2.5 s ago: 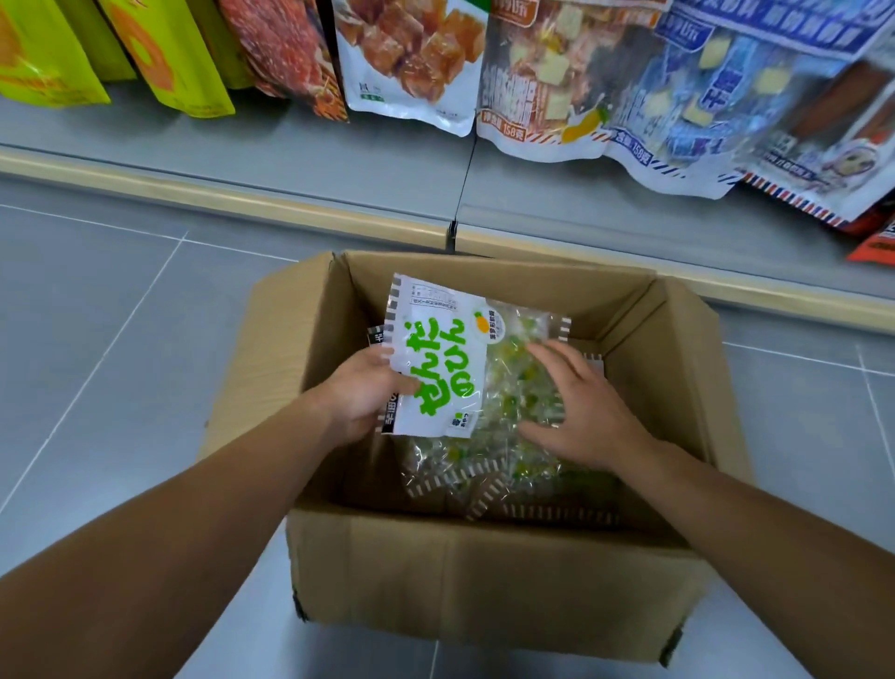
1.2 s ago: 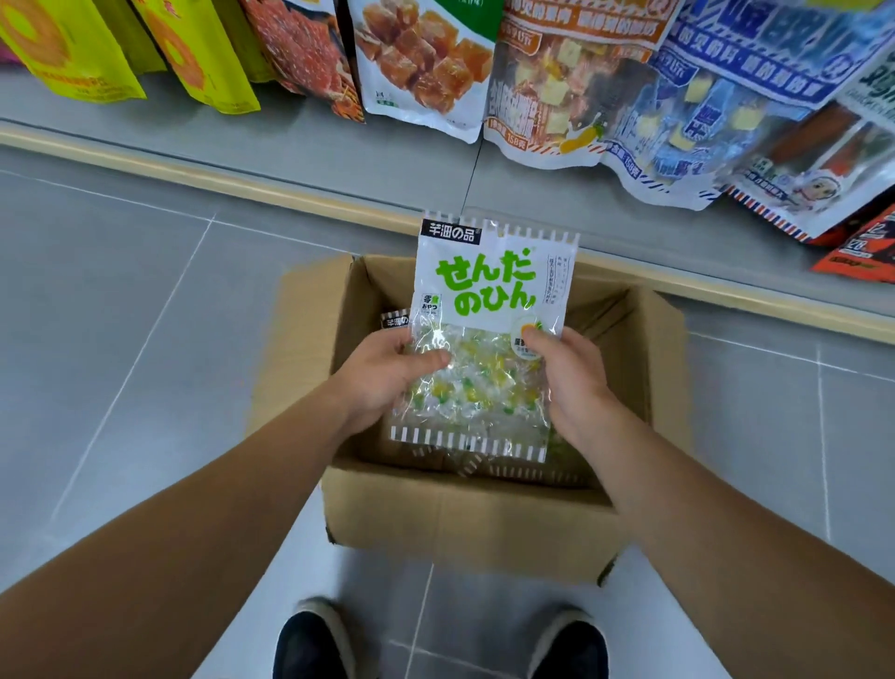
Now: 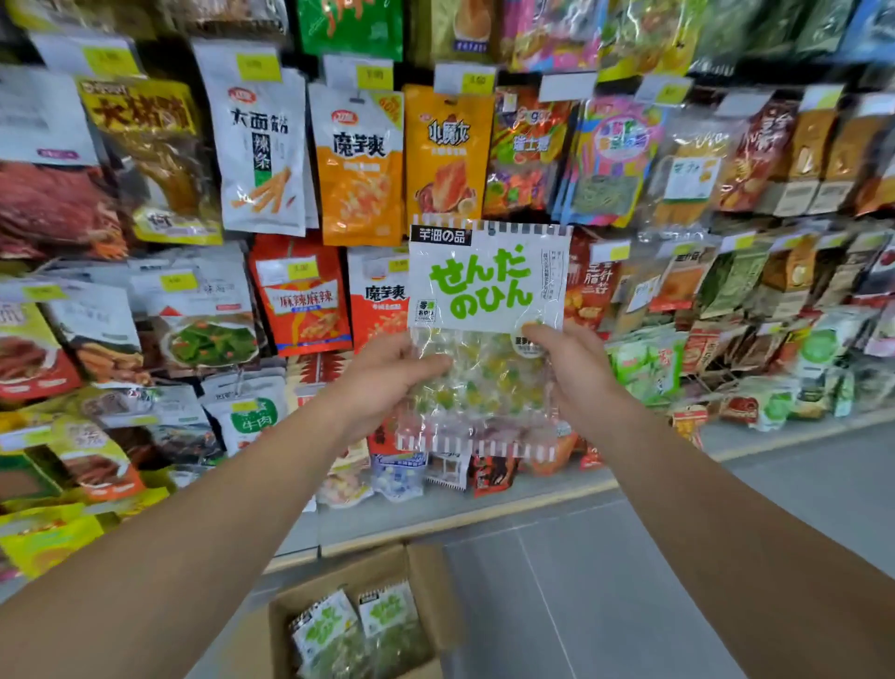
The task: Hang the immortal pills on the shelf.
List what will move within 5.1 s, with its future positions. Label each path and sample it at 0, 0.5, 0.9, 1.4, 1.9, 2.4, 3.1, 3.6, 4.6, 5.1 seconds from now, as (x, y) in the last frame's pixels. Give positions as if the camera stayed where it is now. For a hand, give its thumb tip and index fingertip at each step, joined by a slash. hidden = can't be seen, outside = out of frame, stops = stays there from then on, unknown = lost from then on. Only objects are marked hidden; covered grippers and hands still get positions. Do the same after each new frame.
clear candy bag with green lettering: (485, 337) outside outside (863, 23) outside outside outside outside outside outside
left hand: (460, 357)/(434, 366) (766, 225)/(728, 233) (814, 116)/(796, 125) (803, 28)/(804, 24) outside/(754, 5) outside outside outside (756, 39)/(737, 4) (719, 157)/(694, 133)
right hand: (515, 316)/(528, 317) (859, 173)/(821, 188) (879, 99)/(876, 99) (861, 26)/(866, 24) outside outside outside (809, 9)/outside (769, 47)/(795, 3) (726, 171)/(733, 140)

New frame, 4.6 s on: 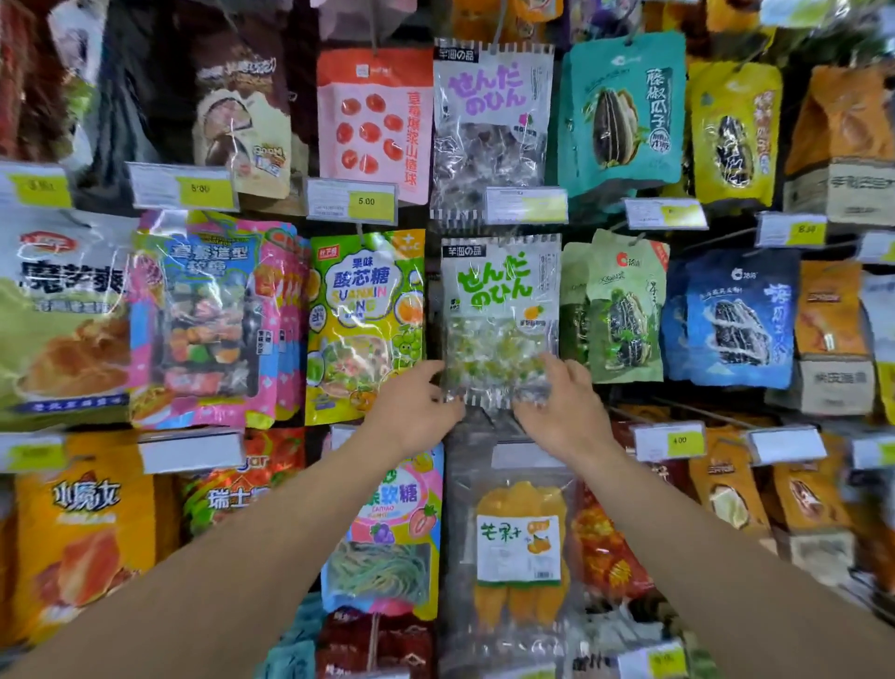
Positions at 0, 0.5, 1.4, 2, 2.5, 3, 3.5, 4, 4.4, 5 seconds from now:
clear candy bag with green lettering: (499, 322) (517, 327) stops
left hand: (463, 401)/(443, 357) (334, 638)/(336, 559) unknown
right hand: (514, 401)/(543, 349) (385, 653)/(432, 565) unknown

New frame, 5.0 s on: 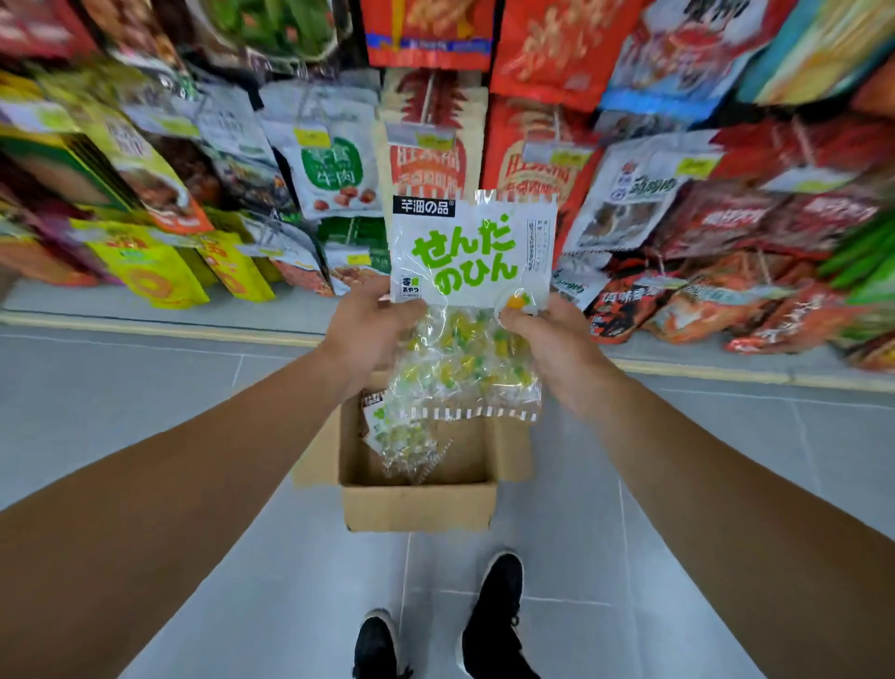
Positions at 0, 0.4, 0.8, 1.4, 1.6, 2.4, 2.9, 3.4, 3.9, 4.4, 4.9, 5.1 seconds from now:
clear candy bag with green lettering: (468, 308) (633, 66) hidden hidden hidden hidden hidden hidden hidden hidden hidden hidden
left hand: (424, 306)/(429, 297) (506, 41)/(512, 26) unknown
right hand: (490, 310)/(499, 299) (720, 45)/(731, 119) unknown

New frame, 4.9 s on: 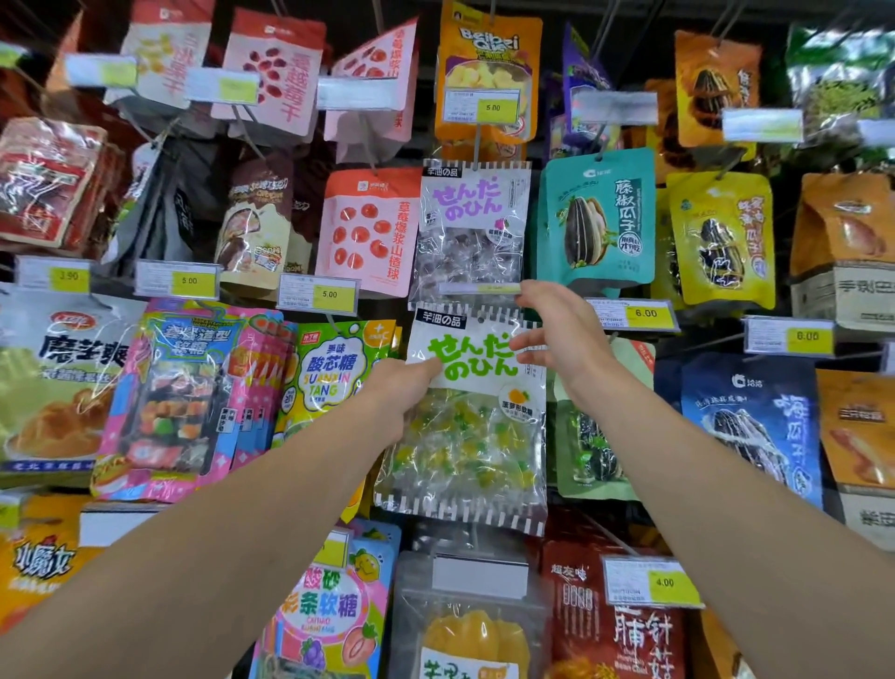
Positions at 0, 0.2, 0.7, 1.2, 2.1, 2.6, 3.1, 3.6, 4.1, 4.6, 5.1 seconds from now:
left hand: (441, 361)/(435, 378) (439, 362)/(432, 379) (443, 373)/(444, 396) (430, 436)/(411, 389) (411, 475)/(401, 426) outside/(259, 607) outside unknown
right hand: (522, 282)/(515, 284) (521, 282)/(516, 282) (510, 382)/(526, 347) (487, 435)/(514, 388) (459, 478)/(499, 428) outside/(344, 649) outside unknown

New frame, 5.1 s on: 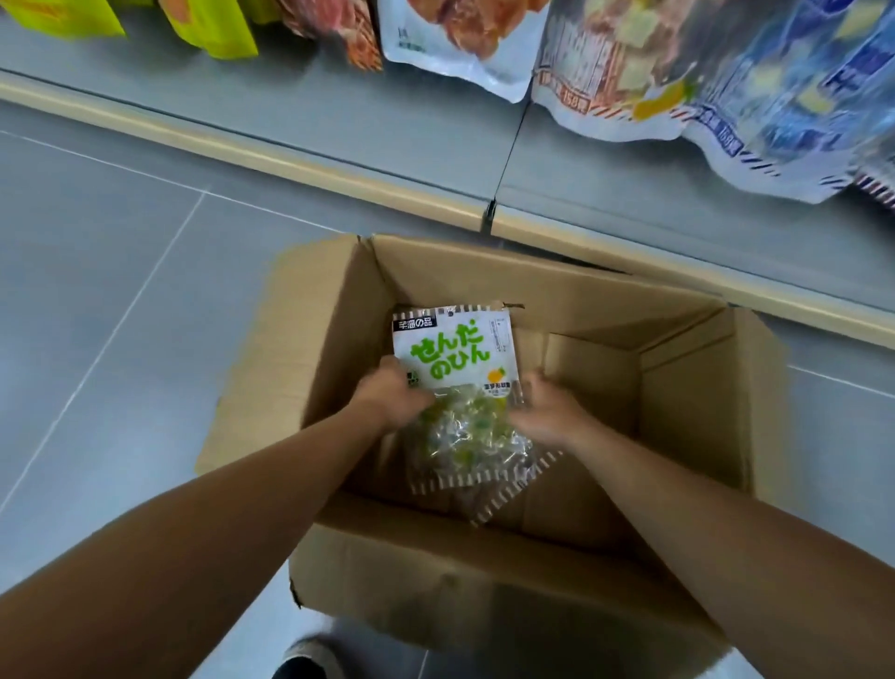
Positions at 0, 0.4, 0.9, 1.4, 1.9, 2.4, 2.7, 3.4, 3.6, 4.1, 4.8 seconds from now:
clear candy bag with green lettering: (461, 398) (467, 395) (514, 340) hidden hidden hidden hidden hidden hidden hidden hidden
left hand: (436, 394)/(400, 372) (439, 400)/(441, 387) (470, 348)/(472, 328) unknown
right hand: (501, 414)/(513, 391) (497, 433)/(501, 415) (562, 373)/(570, 363) unknown

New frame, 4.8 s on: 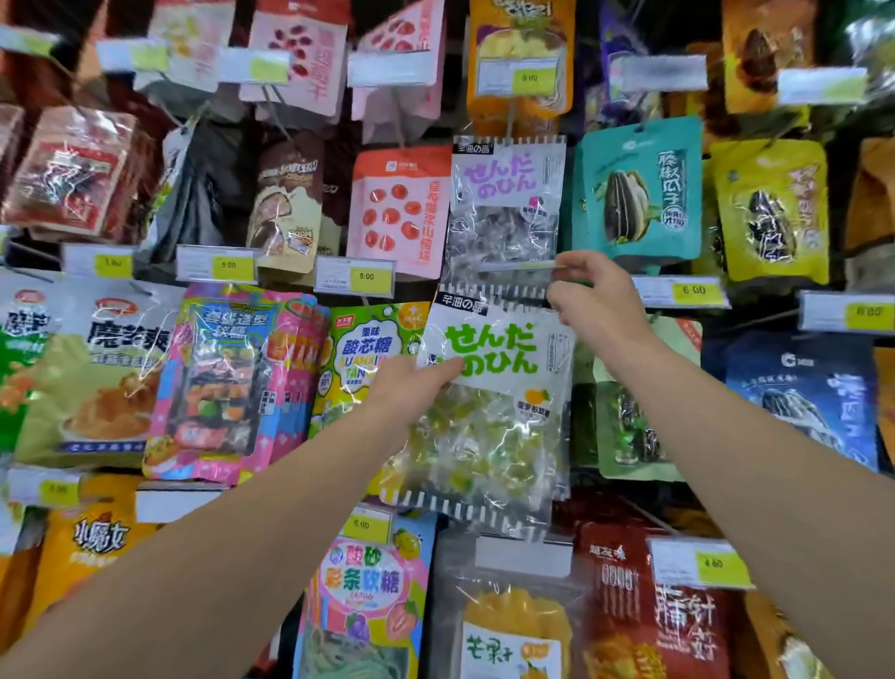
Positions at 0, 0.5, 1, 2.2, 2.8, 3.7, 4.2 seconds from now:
clear candy bag with green lettering: (482, 413) (507, 401) (515, 407) (485, 397) (419, 402) hidden hidden
left hand: (468, 353)/(438, 374) (482, 350)/(450, 366) (479, 364)/(448, 395) (446, 472)/(446, 406) (238, 670)/(271, 585) unknown
right hand: (546, 291)/(549, 261) (552, 303)/(553, 260) (528, 426)/(563, 357) (510, 452)/(558, 401) outside/(358, 620) unknown

